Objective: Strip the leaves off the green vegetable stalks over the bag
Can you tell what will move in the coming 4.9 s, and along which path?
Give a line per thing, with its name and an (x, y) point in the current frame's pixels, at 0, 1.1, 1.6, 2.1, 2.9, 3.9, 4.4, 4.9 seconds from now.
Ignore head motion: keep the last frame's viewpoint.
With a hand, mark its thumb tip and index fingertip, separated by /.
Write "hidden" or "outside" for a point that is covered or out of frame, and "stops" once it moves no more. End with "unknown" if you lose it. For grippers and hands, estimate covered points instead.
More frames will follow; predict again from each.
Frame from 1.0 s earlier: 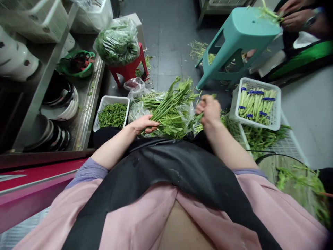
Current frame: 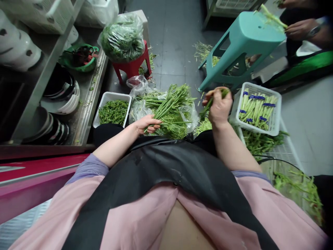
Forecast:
bunch of leafy green stalks: (166, 106) (172, 107) (173, 110) (167, 109) (170, 110) (176, 101) (176, 102) (174, 97)
left hand: (163, 124)/(159, 124) (164, 122)/(158, 123) (170, 123)/(163, 123) (165, 120)/(160, 120) (171, 124)/(165, 121) (174, 117)/(172, 116) (174, 116)/(172, 113) (170, 114)/(168, 111)
right hand: (211, 93)/(202, 93) (189, 117)/(188, 116) (180, 126)/(181, 128) (206, 110)/(205, 116) (168, 130)/(168, 127) (172, 119)/(173, 114) (178, 114)/(177, 111) (179, 114)/(178, 112)

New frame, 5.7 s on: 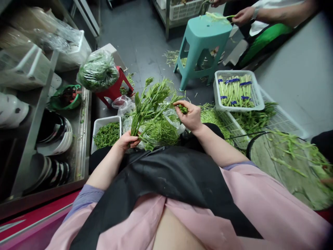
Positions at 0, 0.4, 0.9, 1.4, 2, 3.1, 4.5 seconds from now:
bunch of leafy green stalks: (146, 108) (148, 111) (147, 113) (123, 108) (138, 110) (145, 117) (144, 117)
left hand: (138, 139)/(138, 137) (137, 143)/(140, 140) (136, 142)/(137, 140) (120, 139)/(121, 138) (128, 142)/(131, 141) (136, 143)/(137, 143) (148, 133)/(144, 132)
right hand: (176, 108)/(172, 106) (186, 101)/(183, 100) (186, 103)/(184, 101) (193, 98)/(192, 99) (184, 104)/(184, 103) (208, 101)/(200, 100) (166, 128)/(160, 129)

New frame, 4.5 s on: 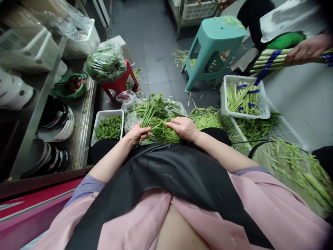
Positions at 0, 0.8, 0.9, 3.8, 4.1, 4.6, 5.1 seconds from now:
bunch of leafy green stalks: (150, 112) (152, 113) (153, 111) (154, 113) (158, 102) (170, 100) (164, 104)
left hand: (153, 128)/(148, 127) (155, 128)/(150, 127) (156, 129)/(150, 127) (151, 126)/(149, 125) (157, 117)/(154, 118) (164, 119)/(154, 119) (157, 124)/(154, 124)
right hand: (172, 125)/(165, 125) (175, 123)/(169, 119) (172, 129)/(167, 126) (120, 110)/(119, 112) (173, 130)/(169, 129) (183, 105)/(180, 103) (178, 106)/(175, 107)

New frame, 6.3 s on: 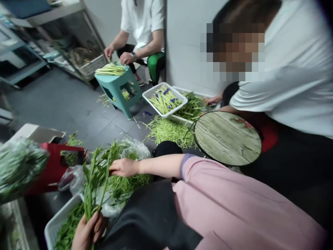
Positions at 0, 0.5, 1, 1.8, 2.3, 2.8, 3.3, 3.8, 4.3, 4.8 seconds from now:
bunch of leafy green stalks: (96, 179) (73, 198) (30, 246) (80, 208) (79, 211) (79, 212) (85, 206) (72, 208) (78, 209) (80, 205)
left hand: (100, 209)/(97, 227) (80, 241)/outside outside outside outside outside outside outside outside (79, 246)/outside

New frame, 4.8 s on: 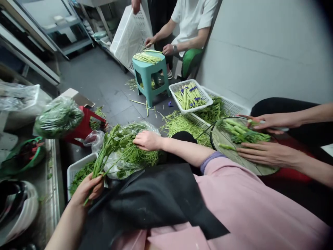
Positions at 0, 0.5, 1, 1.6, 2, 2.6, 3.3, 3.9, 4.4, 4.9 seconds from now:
bunch of leafy green stalks: (106, 151) (104, 158) (102, 158) (111, 153) (104, 159) (109, 158) (105, 161) (112, 155) (116, 146) (93, 151)
left hand: (102, 175)/(96, 189) (107, 182)/(105, 183) (106, 175)/(107, 173) (117, 169)/(113, 170) (108, 177)/(104, 179) (115, 173)/(110, 175) (110, 176)/(105, 180) (118, 167)/(113, 170) (122, 163)/(117, 166) (105, 166)/(101, 169)
right hand: (136, 145)/(135, 144) (147, 123)/(146, 127) (130, 154)/(132, 154) (129, 155)/(129, 152) (138, 144)/(139, 143) (129, 150)/(122, 146) (140, 147)/(138, 146) (133, 163)/(131, 162) (143, 132)/(139, 137) (143, 156)/(142, 158)

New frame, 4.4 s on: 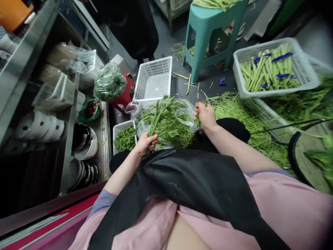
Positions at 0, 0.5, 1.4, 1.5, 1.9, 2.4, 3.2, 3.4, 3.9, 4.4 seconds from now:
bunch of leafy green stalks: (158, 117) (138, 117) (121, 112) (121, 112) (93, 113) (108, 112) (108, 102) (113, 96) (88, 97) (122, 103)
single leafy green stalk: hidden hidden hidden hidden hidden (162, 98) (150, 108) (144, 109) (117, 112) (127, 118)
left hand: (162, 135)/(156, 136) (146, 133)/(142, 134) (128, 135)/(128, 134) (128, 136)/(127, 136) (99, 138)/(101, 137) (127, 135)/(124, 133) (133, 102)/(130, 106) (138, 98)/(134, 103) (118, 103)/(115, 109) (128, 112)/(124, 119)
right hand: (188, 107)/(181, 113) (179, 133)/(177, 135) (170, 120)/(171, 119) (169, 121)/(171, 119) (173, 124)/(174, 122) (167, 110)/(168, 110) (156, 115)/(158, 114) (152, 121)/(155, 121) (174, 132)/(172, 131) (160, 119)/(154, 117)

